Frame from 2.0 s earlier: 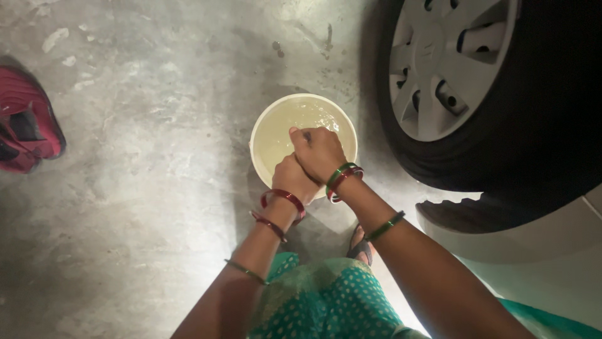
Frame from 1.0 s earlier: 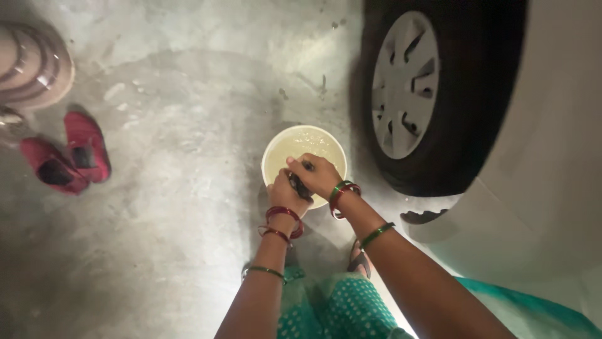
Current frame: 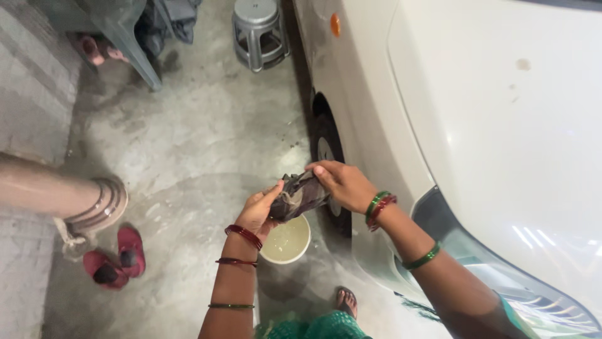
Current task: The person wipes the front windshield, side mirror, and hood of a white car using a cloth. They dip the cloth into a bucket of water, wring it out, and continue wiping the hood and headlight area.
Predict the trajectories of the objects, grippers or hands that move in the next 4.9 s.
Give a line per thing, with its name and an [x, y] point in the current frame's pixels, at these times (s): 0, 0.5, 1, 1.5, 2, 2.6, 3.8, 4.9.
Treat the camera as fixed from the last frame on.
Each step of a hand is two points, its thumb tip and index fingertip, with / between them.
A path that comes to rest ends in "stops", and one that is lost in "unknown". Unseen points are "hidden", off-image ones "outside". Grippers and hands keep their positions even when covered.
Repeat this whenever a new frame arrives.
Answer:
dark plaid cloth: [301, 195] [383, 149] [490, 125] [547, 114] [574, 117] [520, 147] [538, 129] [548, 88]
left hand: [278, 181]/[288, 188] [319, 132]/[323, 144] [390, 86]/[378, 110] [433, 46]/[413, 74] [491, 18]/[473, 29] [482, 60]/[488, 57] [479, 33]/[479, 12] [481, 31]/[477, 13]
right hand: [315, 168]/[308, 169] [456, 125]/[435, 123] outside/[600, 100] outside outside [513, 103]/[556, 91] [555, 67]/[600, 58] [561, 31]/[582, 11]

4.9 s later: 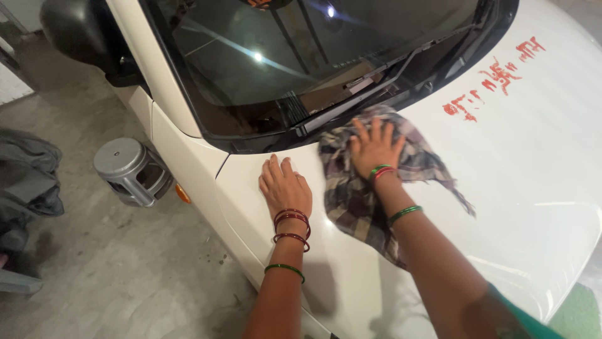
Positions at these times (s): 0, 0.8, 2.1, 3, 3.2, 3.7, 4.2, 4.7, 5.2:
dark plaid cloth: [372, 179] [357, 219] [421, 174] [422, 161] [424, 163] [433, 188] [466, 219] [519, 236] [529, 250]
left hand: [296, 174]/[286, 160] [291, 170]/[285, 158] [302, 161]/[294, 148] [347, 147]/[330, 131] [346, 145]/[330, 130] [342, 144]/[327, 129] [339, 145]/[324, 130] stops
right hand: [353, 139]/[358, 118] [343, 202]/[338, 176] [415, 128]/[415, 109] [416, 110]/[419, 93] [416, 118]/[419, 99] [427, 152]/[428, 132] [465, 191]/[459, 168] [532, 203]/[531, 184] [555, 219]/[560, 208]

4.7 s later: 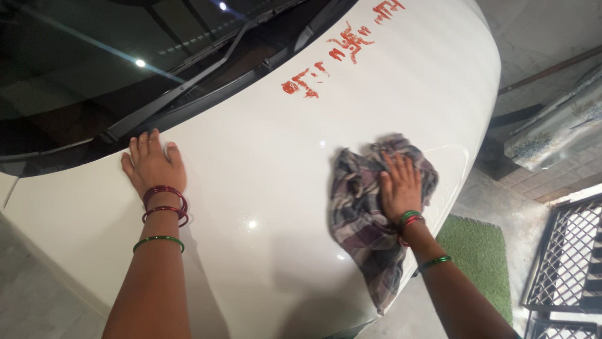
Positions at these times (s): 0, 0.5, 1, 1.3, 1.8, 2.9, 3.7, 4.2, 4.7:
dark plaid cloth: [376, 207] [398, 216] [368, 232] [343, 253] [318, 280] [369, 255] [385, 267] [338, 302] [325, 312]
left hand: [169, 145]/[153, 130] [170, 144]/[153, 132] [172, 142]/[155, 130] [174, 137]/[157, 126] [256, 182]/[258, 159] [304, 224]/[298, 194] [301, 220]/[297, 194] [299, 217]/[296, 192] [298, 216]/[295, 191]
right hand: [383, 174]/[385, 153] [413, 183]/[423, 170] [334, 224]/[365, 203] [300, 252]/[327, 225] [280, 281]/[296, 252] [360, 239]/[377, 222] [379, 256]/[398, 254] [312, 300]/[342, 291] [302, 315]/[329, 303]

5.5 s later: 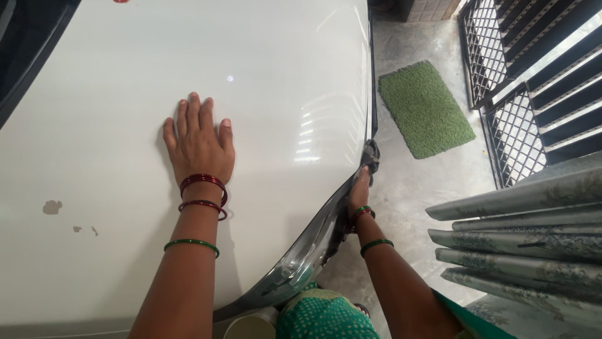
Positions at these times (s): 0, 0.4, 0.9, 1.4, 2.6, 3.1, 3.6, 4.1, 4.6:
dark plaid cloth: [365, 169] [360, 189] [335, 216] [311, 227] [331, 241] [285, 261] [322, 224] [343, 222] [303, 263]
left hand: [224, 123]/[207, 103] [225, 124]/[207, 103] [227, 122]/[208, 103] [226, 122]/[207, 103] [235, 121]/[213, 96] [253, 228]/[254, 200] [254, 241]/[245, 208] stops
right hand: [366, 168]/[362, 167] [362, 185]/[353, 186] [320, 221]/[340, 216] [290, 233]/[320, 218] [325, 242]/[333, 237] [253, 278]/[277, 249] [312, 225]/[335, 216] [341, 223]/[341, 219] [286, 270]/[308, 260]

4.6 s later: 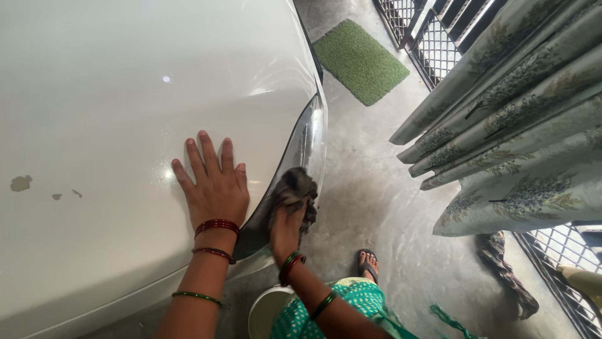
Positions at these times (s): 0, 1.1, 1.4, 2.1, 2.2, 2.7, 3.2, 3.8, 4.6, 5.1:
dark plaid cloth: [295, 196] [293, 221] [301, 211] [271, 232] [271, 232] [270, 241] [292, 223] [309, 167] [296, 204] [290, 171]
right hand: [282, 205]/[299, 195] [278, 240]/[280, 226] [285, 230]/[291, 218] [240, 274]/[224, 255] [246, 270]/[223, 261] [281, 256]/[256, 258] [299, 241]/[277, 235] [310, 185]/[310, 161] [277, 215]/[283, 195] [261, 184]/[283, 158]

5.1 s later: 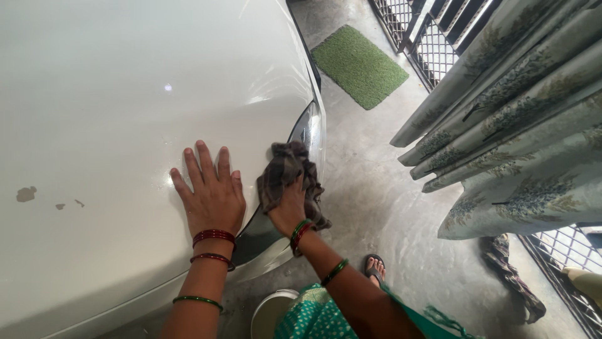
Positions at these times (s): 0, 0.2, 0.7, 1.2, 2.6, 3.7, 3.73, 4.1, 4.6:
dark plaid cloth: [289, 177] [299, 162] [312, 156] [303, 185] [320, 146] [312, 123] [313, 123] [321, 136] [320, 174]
left hand: [235, 174]/[220, 149] [235, 174]/[220, 149] [234, 175]/[220, 149] [233, 174]/[219, 150] [284, 132]/[278, 108] stops
right hand: [260, 191]/[281, 165] [275, 169]/[291, 148] [298, 163]/[302, 147] [283, 199]/[285, 183] [308, 141]/[311, 134] [302, 126]/[306, 121] [304, 124]/[307, 122] [317, 129]/[311, 141] [316, 165]/[304, 177]

